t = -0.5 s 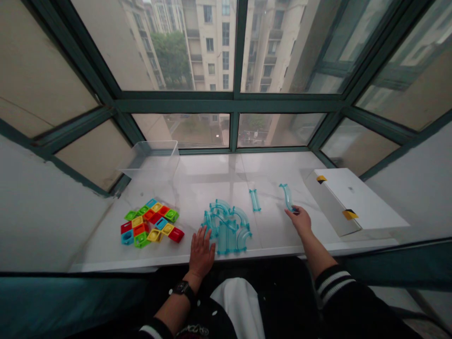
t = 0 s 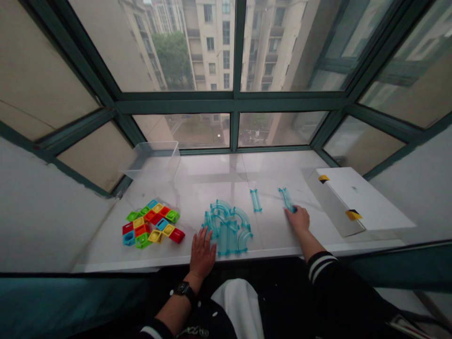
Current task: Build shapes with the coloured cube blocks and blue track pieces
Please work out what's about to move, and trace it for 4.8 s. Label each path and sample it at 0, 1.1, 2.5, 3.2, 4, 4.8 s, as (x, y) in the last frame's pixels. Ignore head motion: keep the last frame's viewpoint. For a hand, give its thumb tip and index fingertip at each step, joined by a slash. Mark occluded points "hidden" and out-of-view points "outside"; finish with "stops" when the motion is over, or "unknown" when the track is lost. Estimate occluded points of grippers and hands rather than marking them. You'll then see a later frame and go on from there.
right hand: (286, 208)/(293, 206) (289, 210)/(298, 206) (247, 225)/(245, 219) (248, 228)/(244, 222) (246, 225)/(243, 221) (244, 224)/(248, 222)

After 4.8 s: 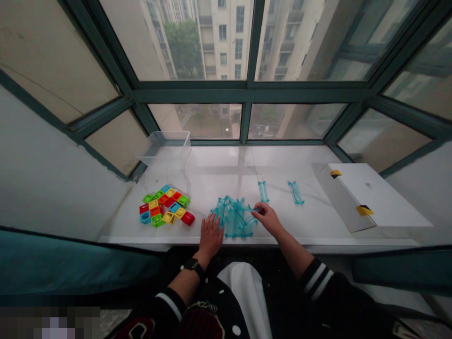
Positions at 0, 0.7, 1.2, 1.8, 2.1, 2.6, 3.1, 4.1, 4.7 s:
curved blue track piece: (244, 208) (246, 211) (241, 222) (248, 213) (266, 192) (280, 190) stops
left hand: (220, 229)/(220, 216) (225, 223)/(225, 213) (240, 222)/(241, 215) (249, 219)/(251, 207) (270, 214)/(269, 199) (290, 210)/(280, 195) (288, 214)/(276, 200) (279, 219)/(275, 206) (206, 220)/(208, 214)
right hand: (252, 211)/(255, 210) (257, 205)/(258, 207) (245, 226)/(242, 222) (255, 217)/(251, 214) (275, 206)/(271, 203) (283, 202)/(280, 199) stops

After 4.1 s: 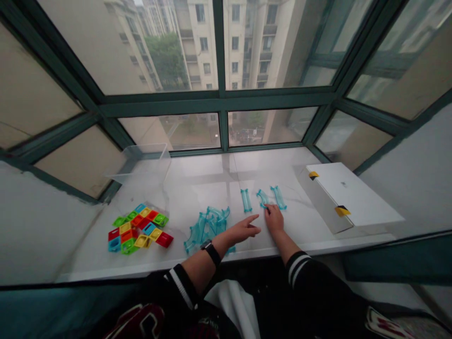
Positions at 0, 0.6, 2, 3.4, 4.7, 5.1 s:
left hand: (261, 231)/(258, 216) (180, 243)/(185, 234) (202, 242)/(198, 231) (198, 247)/(193, 236) (190, 248)/(197, 231) (184, 245)/(193, 232)
right hand: (267, 210)/(264, 205) (267, 210)/(264, 207) (263, 231)/(259, 224) stops

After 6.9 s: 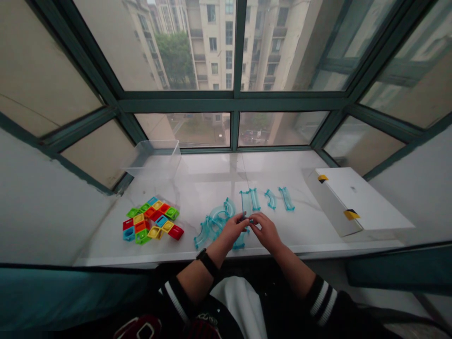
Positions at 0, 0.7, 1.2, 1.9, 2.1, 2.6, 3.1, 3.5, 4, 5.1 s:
straight blue track piece: (246, 202) (254, 196) stops
curved blue track piece: (202, 236) (202, 236) (202, 236) (202, 236) (202, 236) (202, 236) (202, 236) (202, 236) (202, 234) (228, 218)
left hand: (250, 220)/(247, 212) (262, 214)/(255, 204) (263, 215)/(254, 204) (262, 215)/(253, 205) (262, 214)/(254, 205) (260, 212)/(254, 204) (210, 213)/(209, 208) (189, 240)/(188, 237) (196, 238)/(198, 237) (233, 224)/(228, 225)
right hand: (250, 222)/(247, 221) (262, 208)/(258, 204) (261, 208)/(256, 203) (261, 209)/(256, 204) (260, 208)/(256, 205) (260, 209)/(256, 205) (264, 229)/(259, 226) (261, 235)/(257, 233) (257, 236)/(253, 232) (235, 237)/(232, 228)

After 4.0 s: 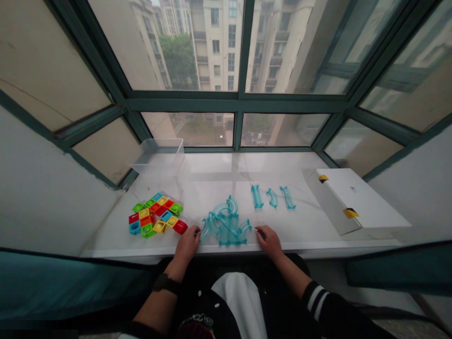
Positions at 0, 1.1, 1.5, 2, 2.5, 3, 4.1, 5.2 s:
curved blue track piece: (206, 229) (232, 213) (256, 200) (274, 196) stops
left hand: (199, 233)/(201, 232) (236, 219)/(231, 220) (256, 217)/(256, 208) (278, 215)/(274, 200) (283, 216)/(278, 201) (281, 217)/(277, 203) (228, 210)/(227, 208) (216, 233)/(214, 228)
right hand: (259, 233)/(255, 229) (238, 231)/(236, 223) (262, 217)/(259, 214) (280, 207)/(277, 205) (279, 204)/(277, 203) (278, 206)/(275, 204) (271, 225)/(266, 219) (235, 239)/(235, 224)

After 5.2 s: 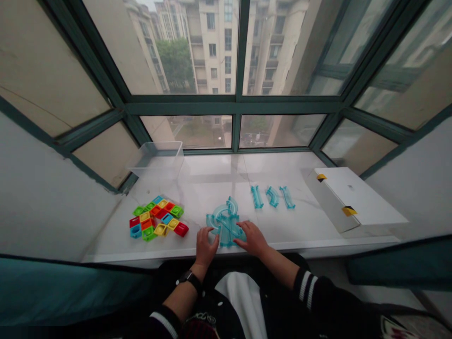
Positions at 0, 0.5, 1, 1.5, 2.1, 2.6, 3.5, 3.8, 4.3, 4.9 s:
wavy blue track piece: (226, 226) (230, 223) (232, 218) (273, 193) (287, 193) stops
left hand: (217, 235)/(215, 230) (223, 239)/(221, 226) (222, 239)/(221, 228) (222, 239)/(221, 229) (221, 239)/(221, 229) (221, 239)/(221, 229) (221, 239)/(222, 229) (221, 239)/(222, 229) (221, 240)/(223, 230) (226, 246)/(227, 233)
right hand: (236, 240)/(236, 225) (237, 231)/(237, 224) (245, 225)/(242, 221) (277, 211)/(278, 204) (291, 200)/(295, 198) (288, 201)/(293, 199) (288, 203)/(292, 198) (288, 210)/(289, 206) (248, 239)/(244, 233) (240, 246)/(237, 236)

